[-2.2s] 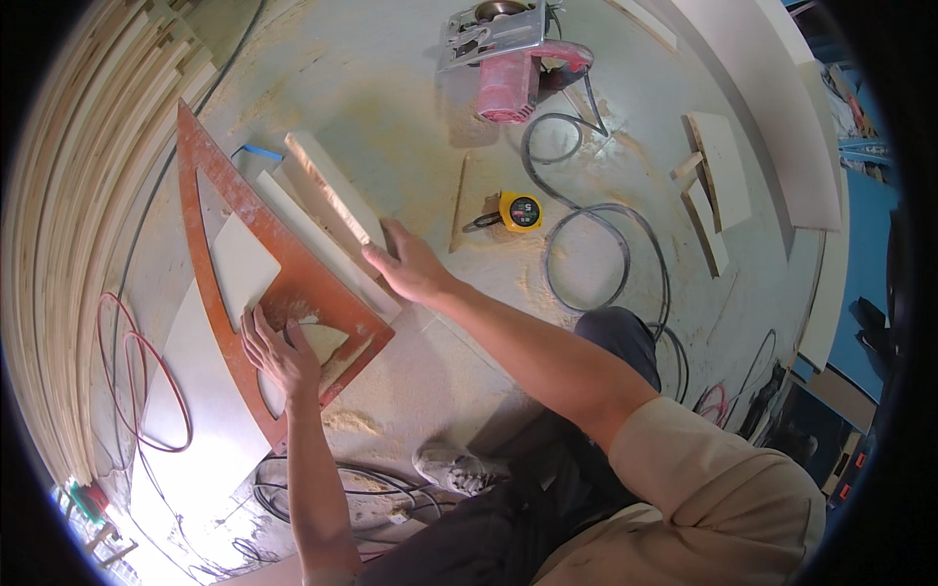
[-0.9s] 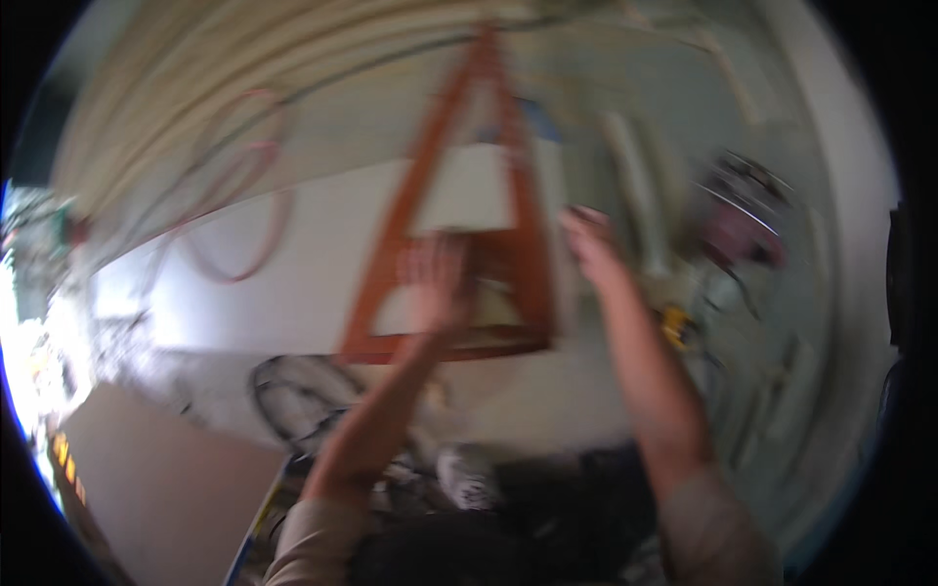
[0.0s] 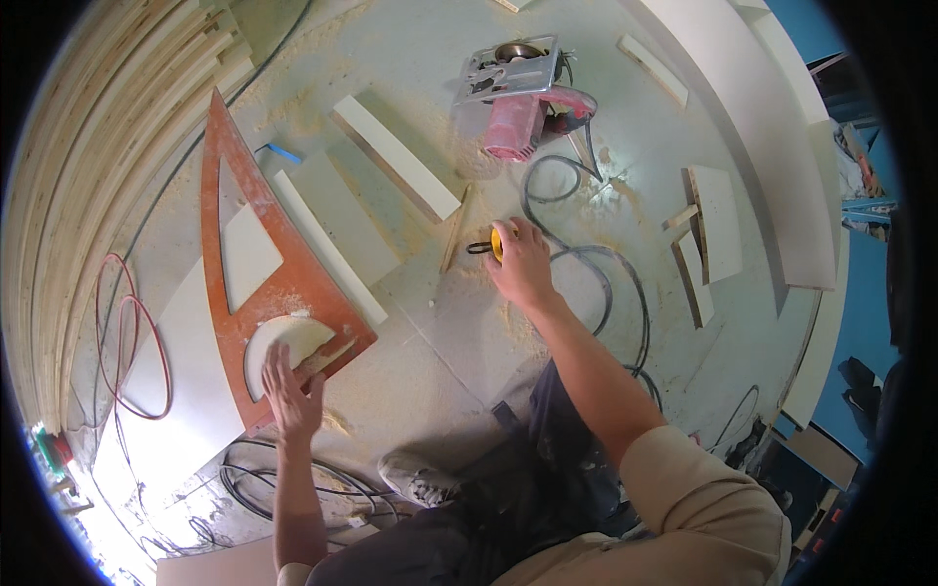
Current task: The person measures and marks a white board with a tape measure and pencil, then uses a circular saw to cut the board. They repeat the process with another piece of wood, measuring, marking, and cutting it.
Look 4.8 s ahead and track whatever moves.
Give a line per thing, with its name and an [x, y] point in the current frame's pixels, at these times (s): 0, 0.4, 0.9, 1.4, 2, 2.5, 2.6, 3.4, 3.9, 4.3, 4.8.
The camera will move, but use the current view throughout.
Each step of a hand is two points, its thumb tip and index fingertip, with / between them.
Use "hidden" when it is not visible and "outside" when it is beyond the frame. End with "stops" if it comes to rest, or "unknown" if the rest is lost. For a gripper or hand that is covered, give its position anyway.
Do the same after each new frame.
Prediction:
orange triangular set square: [271, 286] [311, 314] [283, 439] [288, 543] stops
yellow tape measure: [500, 243] [504, 235] [512, 227] [512, 229] [437, 418] [541, 306] [472, 337] [423, 305] [444, 258] [444, 265] [441, 320]
left hand: [314, 377]/[286, 345] [370, 411]/[347, 391] [381, 482]/[359, 483] [342, 548]/[329, 553] [409, 455]/[398, 443] [262, 447]/[270, 446] [293, 418]/[304, 424] [220, 454]/[226, 455] [225, 449]/[231, 448] [222, 447]/[228, 445] [209, 456]/[212, 452]
right hand: [495, 253]/[498, 222] [497, 248]/[498, 218] [506, 239]/[502, 211] [503, 238]/[505, 210] [433, 429]/[417, 402] [548, 305]/[549, 302] [470, 342]/[474, 338] [424, 306]/[432, 303] [424, 275]/[430, 269] [426, 283]/[433, 278] [419, 335]/[432, 325]

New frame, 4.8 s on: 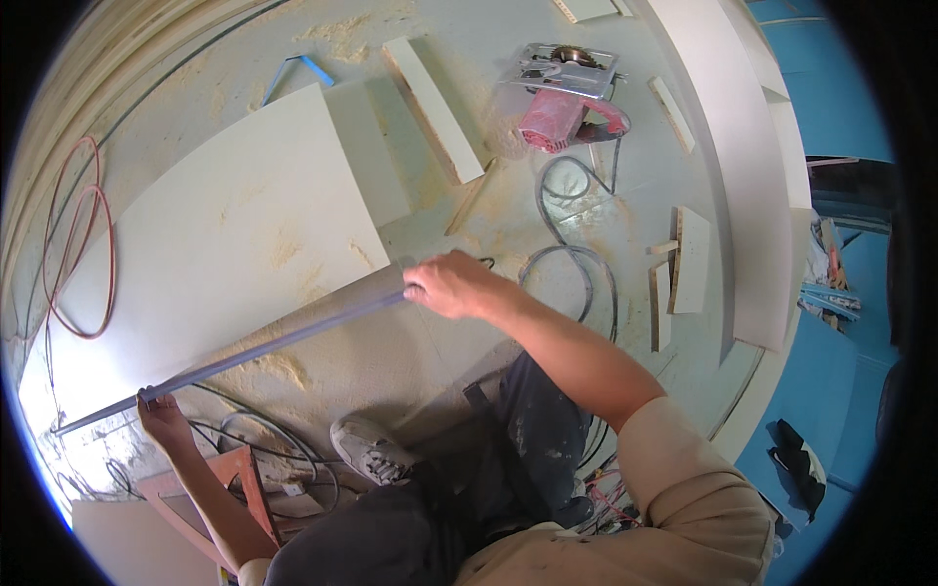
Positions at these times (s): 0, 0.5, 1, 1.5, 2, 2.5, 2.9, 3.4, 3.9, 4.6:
yellow tape measure: [428, 286] [492, 335] [495, 288] [483, 220] [483, 220] [483, 220] [483, 220] [483, 220] [483, 220] hidden
long white board: [198, 256] [198, 256] [198, 256] [169, 260] [185, 245] [150, 255] [69, 341] hidden hidden hidden
left hand: [137, 394]/[142, 389] [237, 360]/[246, 360] [233, 360]/[238, 359] [223, 346]/[200, 301] [222, 337]/[203, 303] [214, 322]/[203, 289] [85, 423]/[88, 415] unknown
right hand: [409, 294]/[421, 288] [487, 295]/[480, 305] [494, 244]/[509, 234] [362, 241]/[381, 247] [356, 240]/[379, 246] [351, 233]/[370, 255] [464, 253]/[496, 336] unknown

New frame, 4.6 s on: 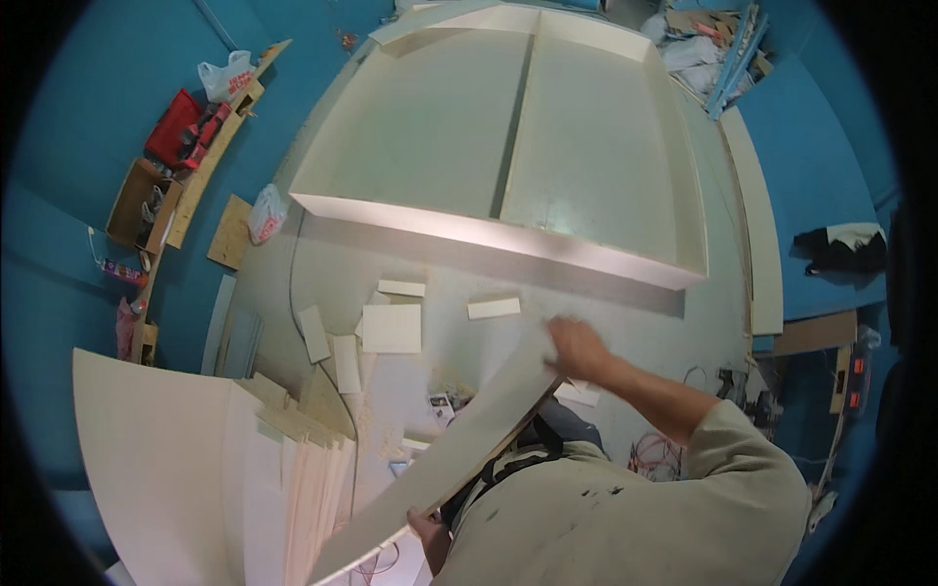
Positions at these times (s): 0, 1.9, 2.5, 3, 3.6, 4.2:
long white board: [447, 457] [360, 107] [387, 109] [412, 141] [425, 157] [451, 164]
left hand: [423, 504]/[419, 498] [346, 140]/[349, 137] [367, 136]/[370, 134] [375, 155]/[376, 152] [380, 167]/[384, 166] [427, 154]/[428, 153]
right hand: [547, 365]/[548, 333] [409, 83]/[407, 82] [440, 98]/[436, 97] [447, 135]/[444, 134] [452, 151]/[450, 150] [520, 209]/[530, 207]

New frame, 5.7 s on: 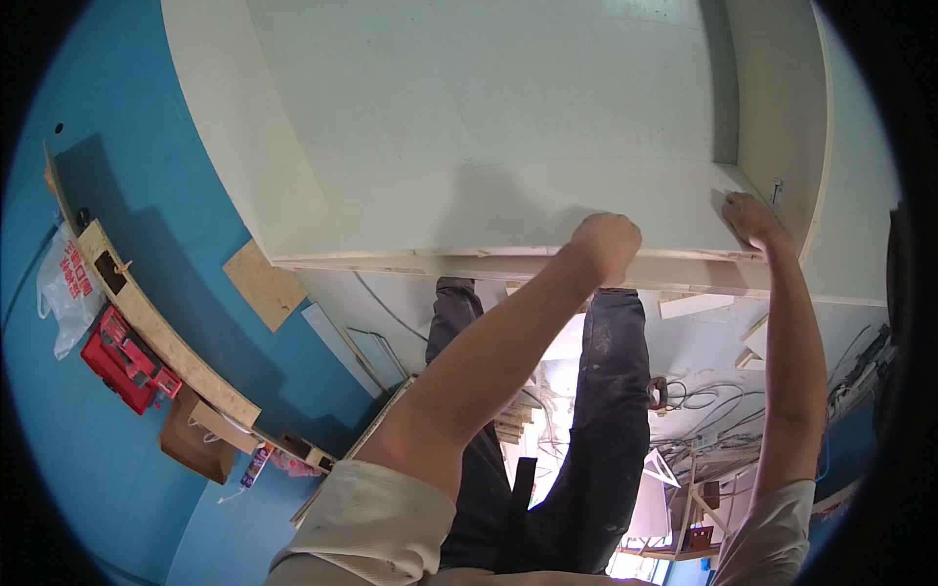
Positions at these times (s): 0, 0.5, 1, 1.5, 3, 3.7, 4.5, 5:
long white board: [528, 212] [493, 222] [489, 233] [559, 237] [437, 403] hidden hidden hidden
left hand: [611, 268]/[615, 252] [556, 238]/[547, 212] [457, 203]/[447, 197] [480, 315]/[493, 259] [496, 424]/[507, 378] [257, 346]/[265, 314] [185, 162]/[199, 148] [176, 114]/[184, 117]
right hand: [728, 204]/[729, 200] [713, 229]/[717, 219] [657, 208]/[661, 199] [615, 250]/[628, 238] [667, 438]/[662, 436] [655, 446]/[646, 450] [628, 454]/[618, 450] unknown

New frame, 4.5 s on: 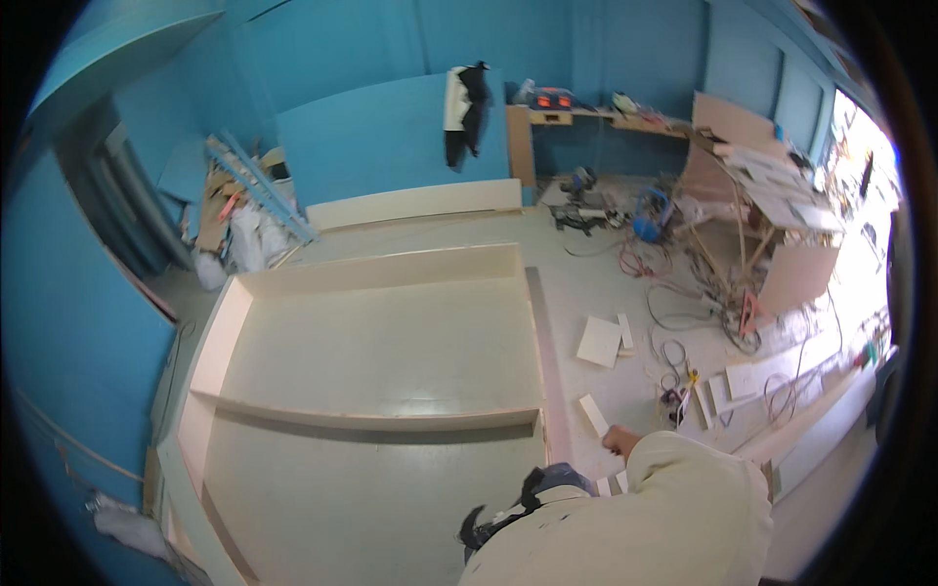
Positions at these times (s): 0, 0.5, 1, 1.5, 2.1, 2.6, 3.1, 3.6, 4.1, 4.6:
white board with blue sticker: [191, 520] [191, 520] [191, 520] [191, 520] [191, 520] [192, 518] [172, 489] [204, 486] [202, 487] [194, 487]
left hand: outside outside outside [255, 583]/[258, 584] [214, 539]/[220, 541] [228, 561]/[235, 560] [217, 550]/[223, 549] [240, 554]/[240, 552] [212, 539]/[213, 538] [195, 523]/[198, 525]
right hand: [596, 447]/[598, 451] [394, 449]/[396, 452] [264, 465]/[266, 463] [186, 479]/[191, 480] [185, 467]/[189, 467] [186, 477]/[192, 480] [157, 464]/[162, 462] [194, 460]/[200, 459] [199, 448]/[201, 450] [192, 440]/[194, 443]

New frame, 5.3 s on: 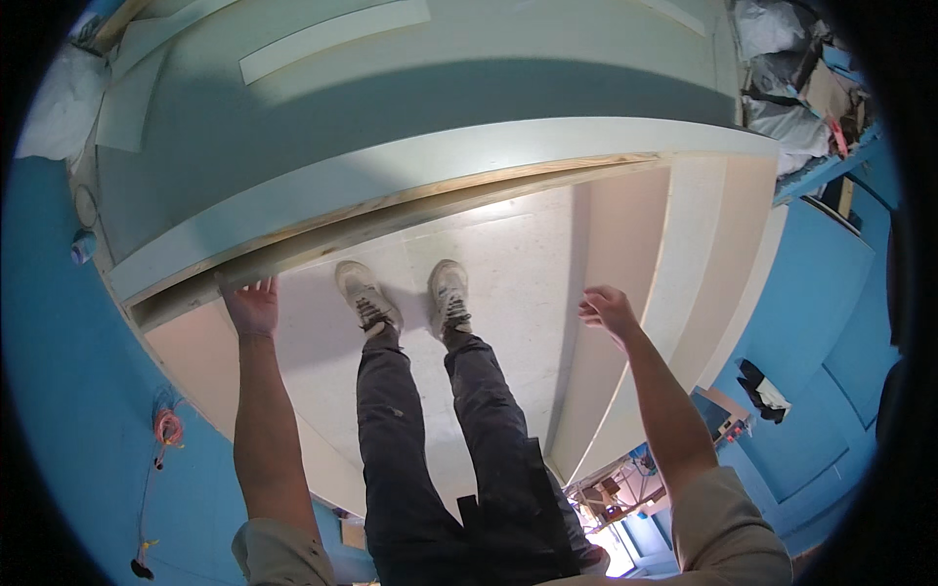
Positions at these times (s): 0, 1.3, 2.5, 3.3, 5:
white board with blue sticker: [381, 223] [723, 301] hidden hidden hidden
left hand: [210, 282]/[229, 259] [752, 293]/[736, 308] [730, 364]/[718, 350] [642, 411]/[643, 400] unknown
right hand: [587, 295]/[580, 294] [671, 448]/[663, 447] [451, 552]/[443, 546] [495, 564]/[491, 556] [435, 552]/[434, 555]

